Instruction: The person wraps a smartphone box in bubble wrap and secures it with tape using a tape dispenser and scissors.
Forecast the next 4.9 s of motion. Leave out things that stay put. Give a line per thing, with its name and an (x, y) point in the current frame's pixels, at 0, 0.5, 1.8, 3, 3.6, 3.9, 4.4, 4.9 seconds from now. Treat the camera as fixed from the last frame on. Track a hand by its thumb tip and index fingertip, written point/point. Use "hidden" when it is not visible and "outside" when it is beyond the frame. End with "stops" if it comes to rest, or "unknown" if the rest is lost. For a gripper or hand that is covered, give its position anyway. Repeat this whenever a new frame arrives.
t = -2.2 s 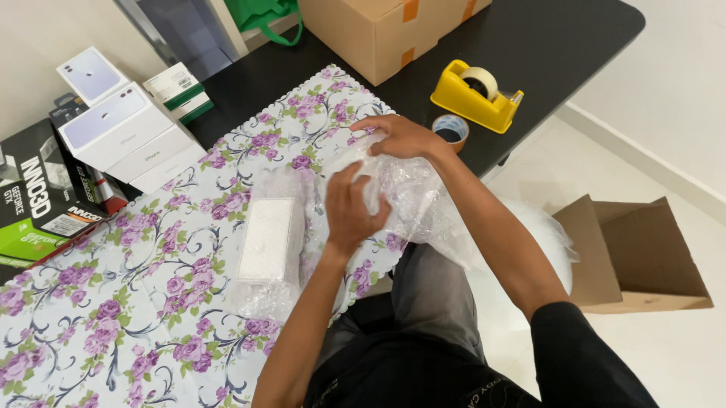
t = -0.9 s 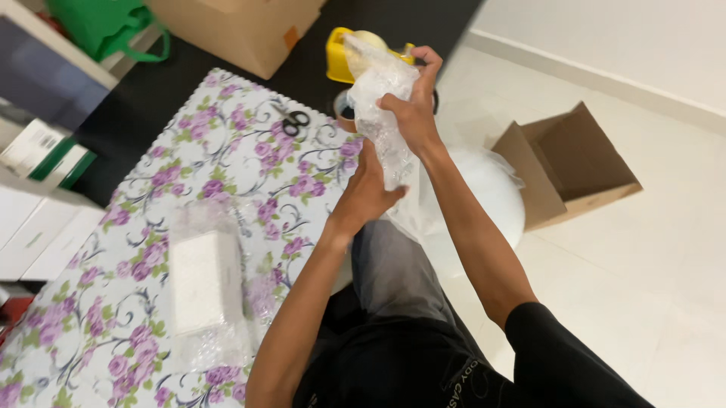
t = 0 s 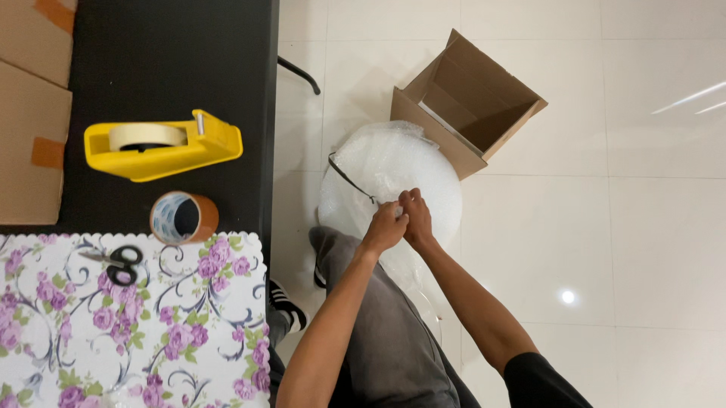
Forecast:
left hand: (410, 214)/(401, 204) (394, 203)/(387, 195) (395, 224)/(390, 220) (164, 374)/(150, 360) outside outside outside outside
right hand: (398, 215)/(402, 201) (383, 216)/(380, 202) (386, 212)/(384, 207) (163, 262)/(151, 262) outside outside/(89, 388) outside outside

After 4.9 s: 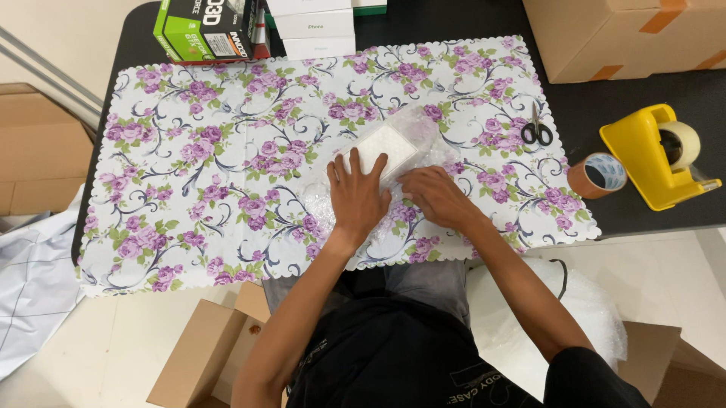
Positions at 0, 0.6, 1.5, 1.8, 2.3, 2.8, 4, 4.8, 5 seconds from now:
white and purple smartphone box: (377, 160) (377, 146) (366, 161) (366, 157) (364, 160) (367, 160) (346, 156) stops
cut sheet of bubble wrap: (383, 179) (384, 169) (388, 162) (411, 128) (435, 153) (419, 166) (406, 171) stops
left hand: (387, 189)/(383, 158) (386, 182)/(374, 132) (381, 145)/(347, 151) (362, 152)/(333, 148) (353, 154)/(331, 145) (319, 171)/(307, 162) (323, 190)/(309, 169) (328, 173)/(325, 163) (338, 174)/(323, 167)
right hand: (404, 194)/(402, 194) (414, 177)/(406, 176) (373, 113)/(379, 111) (440, 80)/(458, 67) (505, 83)/(506, 79) (369, 163)/(383, 144) (329, 185)/(349, 144) (335, 183)/(352, 147) (349, 173)/(354, 150)

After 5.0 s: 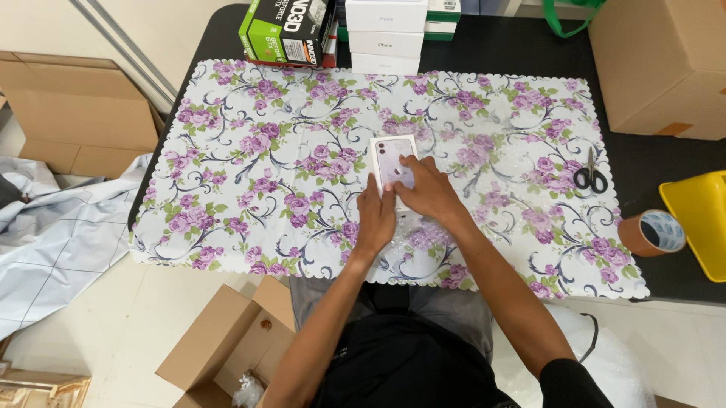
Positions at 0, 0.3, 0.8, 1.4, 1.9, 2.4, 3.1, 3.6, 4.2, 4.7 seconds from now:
white and purple smartphone box: (396, 170) (396, 173) (391, 168) (416, 160) (434, 158) (433, 158) (434, 156) (403, 159) (413, 161) (429, 162)
cut sheet of bubble wrap: (456, 187) (456, 186) (451, 185) (471, 183) (493, 175) (489, 172) (478, 171) (438, 167) (427, 172) (431, 175)
left hand: (389, 183)/(372, 174) (405, 198)/(373, 175) (407, 205)/(375, 186) (446, 200)/(434, 168) (456, 204)/(451, 179) (466, 231)/(456, 194) (460, 194)/(428, 179) (419, 194)/(390, 176) (436, 205)/(404, 167) (445, 191)/(448, 171)
right hand: (396, 183)/(403, 162) (380, 169)/(402, 158) (368, 166)/(399, 142) (412, 144)/(428, 145) (438, 144)/(434, 134) (414, 167)/(431, 145) (411, 158)/(435, 143) (374, 158)/(400, 143) (400, 155)/(422, 145) (437, 156)/(447, 154)

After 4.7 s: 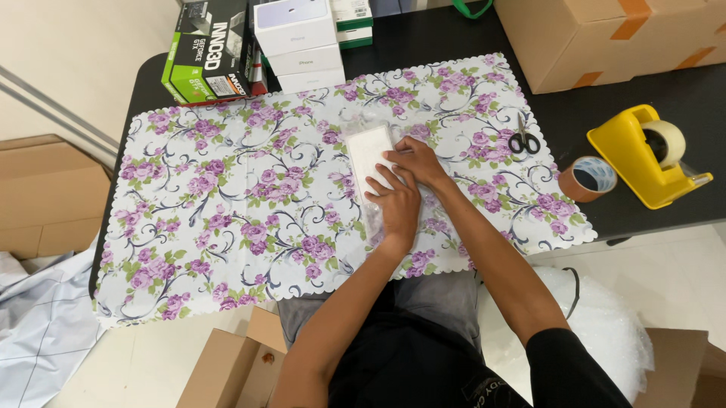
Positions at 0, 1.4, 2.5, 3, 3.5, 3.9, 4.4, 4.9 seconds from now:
left hand: (397, 188)/(395, 169) (422, 203)/(406, 154) (418, 200)/(398, 145) (398, 185)/(378, 132) (405, 205)/(379, 124) (355, 175)/(395, 144) (354, 180)/(392, 147) (384, 202)/(366, 156)
right hand: (381, 157)/(392, 153) (412, 149)/(404, 138) (409, 150)/(405, 158) (389, 171)/(392, 148) (383, 180)/(377, 157) (379, 178)/(377, 160) (353, 201)/(390, 160) (413, 195)/(388, 150)

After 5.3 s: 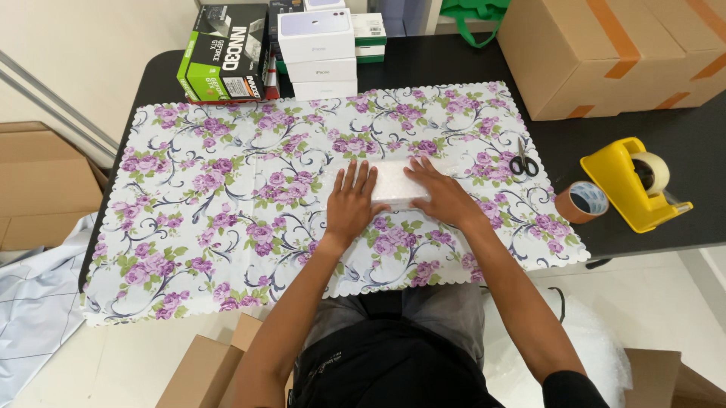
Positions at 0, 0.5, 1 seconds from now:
right hand: (415, 206)/(403, 173) (396, 210)/(403, 160) (399, 214)/(399, 170)

